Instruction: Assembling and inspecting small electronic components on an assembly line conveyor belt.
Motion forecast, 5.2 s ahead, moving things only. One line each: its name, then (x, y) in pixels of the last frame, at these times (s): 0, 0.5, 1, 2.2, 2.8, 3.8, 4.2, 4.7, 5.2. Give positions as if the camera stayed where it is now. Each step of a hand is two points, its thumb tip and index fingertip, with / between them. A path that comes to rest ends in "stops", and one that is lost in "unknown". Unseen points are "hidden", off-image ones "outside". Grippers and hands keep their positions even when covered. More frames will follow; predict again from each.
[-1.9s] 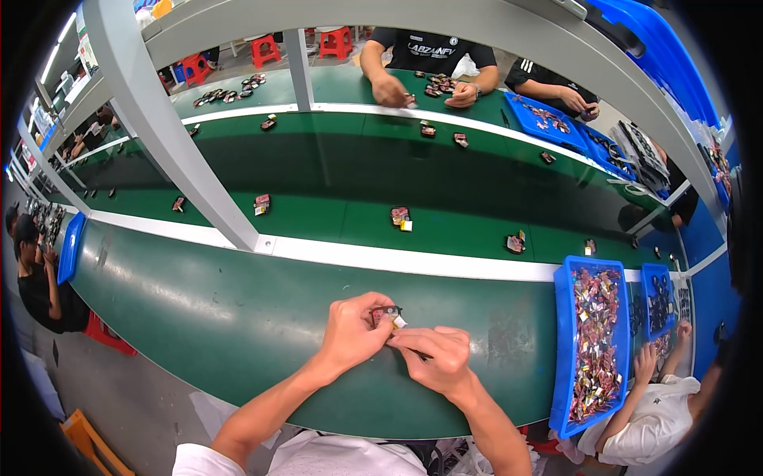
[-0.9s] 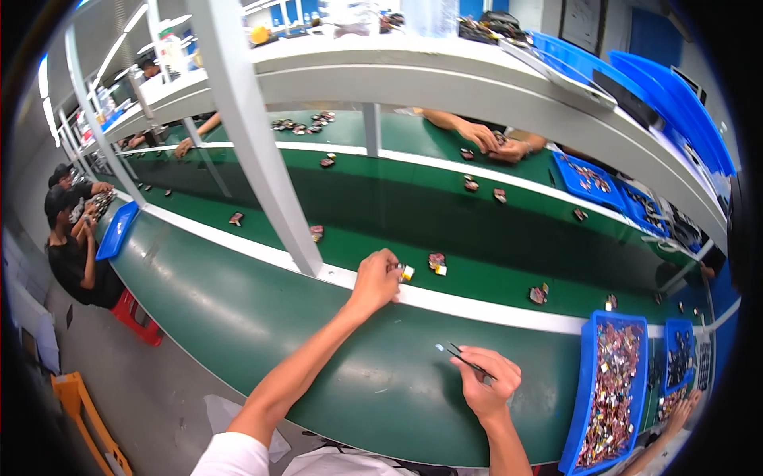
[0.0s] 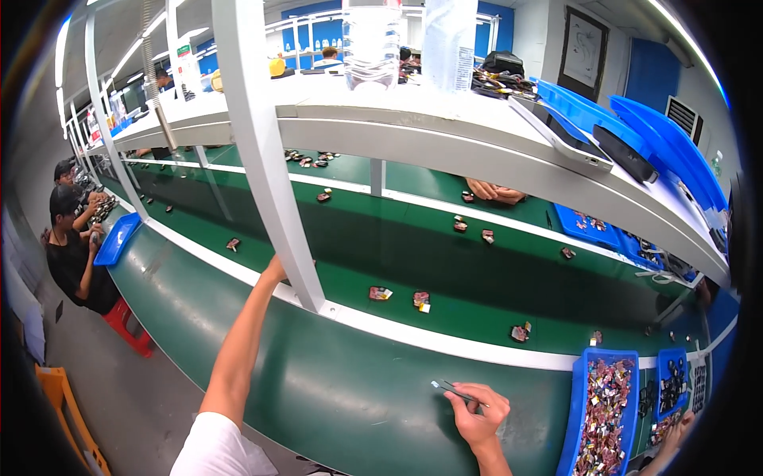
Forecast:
black tweezers: (461, 395) (465, 394) (486, 391) (479, 398) (492, 394) (503, 386) (503, 402) (504, 400) (508, 397)
small electronic module: (289, 294) (270, 303) (390, 414) stops
small electronic module: (234, 244) (234, 244) (234, 244) (261, 301) (388, 387) stops
small electronic module: (421, 301) (421, 301) (421, 301) (421, 301) (421, 301) (441, 355) (476, 394) stops
left hand: (310, 264)/(305, 258) (273, 295)/(268, 295) (342, 344)/(345, 340) (271, 302)/(265, 292) (397, 310)/(396, 306) (425, 345)/(428, 338) (463, 390)/(465, 384) (466, 389)/(468, 381) (468, 391)/(472, 382)
right hand: (450, 392)/(460, 390) (456, 393)/(467, 390) (473, 391)/(482, 388) (466, 396)/(477, 393) (477, 391)/(487, 387) (487, 389)/(495, 384) (483, 402)/(492, 399) (485, 401)/(494, 397) (490, 402)/(496, 399)

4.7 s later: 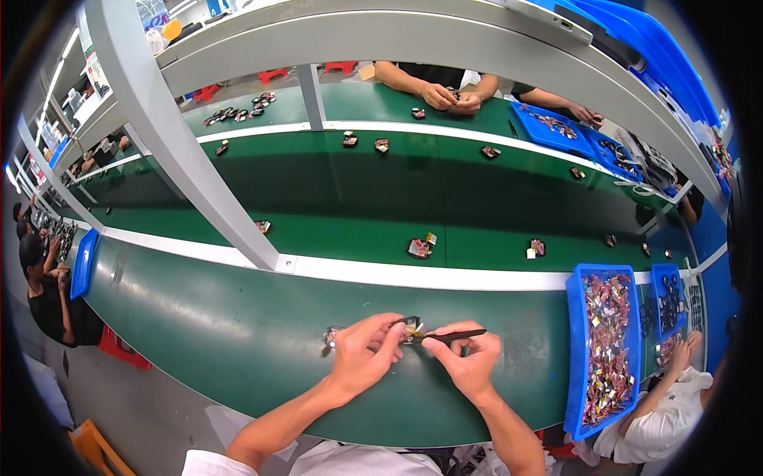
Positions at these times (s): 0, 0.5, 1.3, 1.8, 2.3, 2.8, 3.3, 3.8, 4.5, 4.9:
black tweezers: (451, 336) (456, 331) (461, 347) (466, 345) (465, 351) (459, 368) (463, 339) (460, 337) (468, 333) (467, 331)
small electronic module: (410, 330) (417, 333) (435, 337) (442, 337) (450, 338) (451, 340) (361, 245) (346, 244) stops
small electronic module: (421, 246) (421, 246) (421, 246) (421, 246) (421, 246) (421, 246) (421, 246) (383, 253) (436, 334) (436, 336)
left hand: (399, 328)/(401, 318) (403, 331)/(406, 318) (413, 333)/(421, 320) (417, 334)/(425, 320) (421, 334)/(428, 320) (427, 334)/(429, 320) (331, 224)/(326, 221) (359, 233)/(344, 238) (413, 324)/(412, 319) (419, 328)/(418, 322)
right hand: (427, 339)/(437, 333) (435, 340)/(441, 335) (437, 348)/(445, 347) (441, 347)/(450, 342) (442, 351)/(451, 348) (440, 356)/(440, 356) (449, 335)/(461, 333) (447, 338)/(459, 333) stops

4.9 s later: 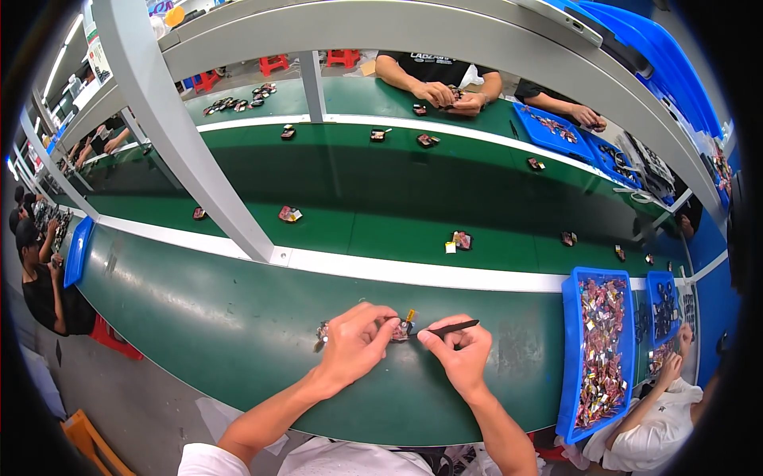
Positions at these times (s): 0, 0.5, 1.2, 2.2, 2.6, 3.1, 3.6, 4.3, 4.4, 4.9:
black tweezers: (446, 328) (453, 326) (450, 344) (444, 345) (441, 368) (455, 333) (453, 330) (456, 325) (462, 324) (455, 325)
small electronic module: (403, 327) (411, 328) (425, 331) (432, 329) (433, 333) (411, 295) (289, 218) stops
small electronic module: (460, 242) (460, 242) (460, 242) (460, 242) (460, 242) (460, 242) (460, 242) (388, 251) (400, 274) (396, 318)
left hand: (394, 322)/(394, 317) (396, 322)/(397, 316) (398, 324)/(410, 312) (398, 328)/(408, 310) (405, 333)/(409, 312) (379, 277)/(381, 269) (389, 225)/(395, 212) (366, 237)/(361, 236) (368, 253)/(365, 248) (378, 300)/(378, 295)
right hand: (423, 333)/(432, 329) (428, 331)/(438, 329) (425, 341)/(435, 339) (422, 344)/(432, 339) (421, 353)/(420, 352) (434, 334)/(443, 331) (434, 328)/(446, 323) (434, 328)/(445, 321) (441, 327)/(451, 320) (435, 329)/(444, 322)

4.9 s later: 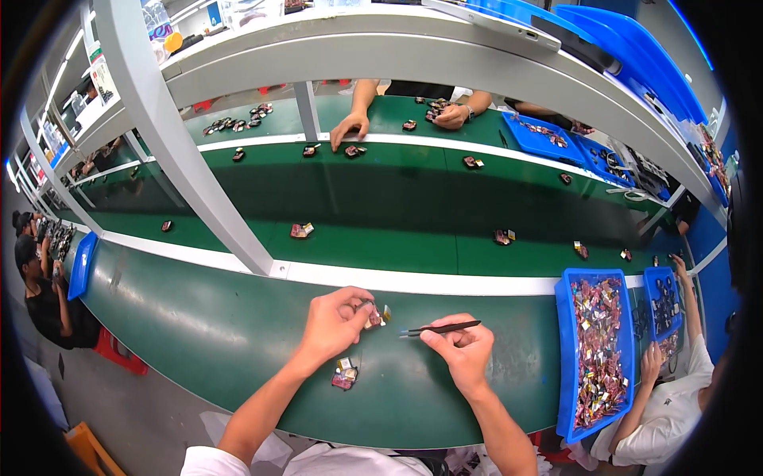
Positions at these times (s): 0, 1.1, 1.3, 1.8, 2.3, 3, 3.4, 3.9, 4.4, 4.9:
black tweezers: (445, 328) (440, 332) (438, 333) (448, 328) (449, 331) (445, 335) (439, 343) stops
small electronic module: (376, 315) (389, 328) (389, 329) (397, 334) (407, 328) stops
left hand: (370, 308)/(370, 303) (386, 325)/(385, 317) (386, 325)/(387, 317) (389, 325)/(395, 316) (392, 325)/(398, 315) (389, 323)/(395, 314) (388, 328)/(400, 311) (391, 332)/(402, 309) (392, 336)/(402, 310) (388, 330)/(402, 312)
right hand: (425, 333)/(434, 326) (417, 335)/(426, 330) (417, 336)/(425, 331) (426, 333)/(435, 327) (424, 337)/(433, 332) (421, 340)/(430, 336) (418, 342)/(427, 339) stops

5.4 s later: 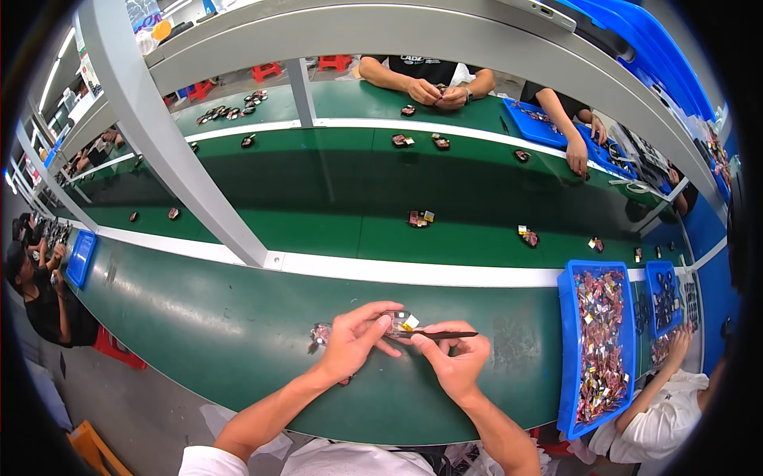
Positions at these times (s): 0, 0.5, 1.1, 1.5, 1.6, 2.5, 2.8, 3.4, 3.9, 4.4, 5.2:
black tweezers: (439, 334) (431, 344) (427, 358) (424, 360) (423, 359) (426, 363) (425, 358) (430, 338) (425, 336) (435, 325) (441, 324)
small electronic module: (401, 324) (400, 327) (401, 333) (396, 334) (396, 336) (418, 340) (415, 340) (305, 193) (264, 215) stops
small electronic module: (420, 218) (420, 218) (420, 218) (420, 218) (420, 218) (420, 218) (420, 218) (420, 218) (333, 227) (390, 323) (400, 323)
left hand: (388, 319)/(401, 304) (388, 321)/(401, 308) (394, 323)/(400, 314) (392, 322)/(398, 315) (393, 321)/(398, 314) (395, 323)/(403, 313) (387, 315)/(392, 305) (321, 200)/(315, 194) (337, 217)/(334, 218) (383, 315)/(384, 308) (388, 320)/(389, 310)
right hand: (417, 334)/(426, 330) (410, 342)/(418, 339) (406, 347)/(407, 347) (404, 347)/(404, 348) (405, 346)/(404, 348) (410, 347)/(406, 348) (405, 342)/(406, 343) (412, 331)/(422, 330) (407, 333)/(417, 329) (413, 331)/(423, 326) (416, 329)/(425, 325)

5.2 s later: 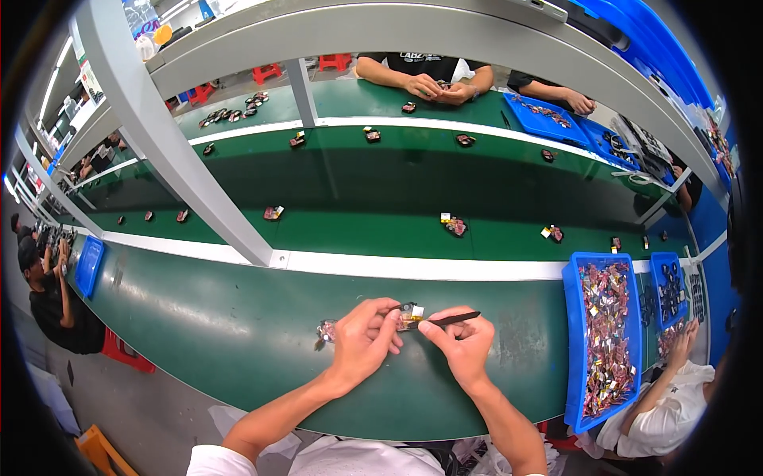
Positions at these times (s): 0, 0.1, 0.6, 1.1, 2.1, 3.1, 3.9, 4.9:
black tweezers: (448, 319) (448, 319) (450, 321) (447, 329) (440, 334) (437, 342) (431, 347) (453, 317)
small electronic module: (408, 317) (408, 316) (406, 322) (406, 325) (404, 330) (405, 328) (403, 328) (305, 217)
left hand: (396, 315)/(397, 305) (396, 315)/(397, 305) (397, 314)/(404, 308) (398, 318)/(409, 315) (397, 323)/(408, 320) (393, 316)/(404, 316) (400, 325)/(400, 316) (371, 223)/(353, 234)
right hand: (424, 324)/(433, 320) (425, 325)/(434, 320) (426, 325)/(433, 322) (422, 331)/(430, 327) (419, 337)/(427, 332) (416, 341)/(424, 343) (410, 342)/(414, 343) (431, 318)/(441, 310)

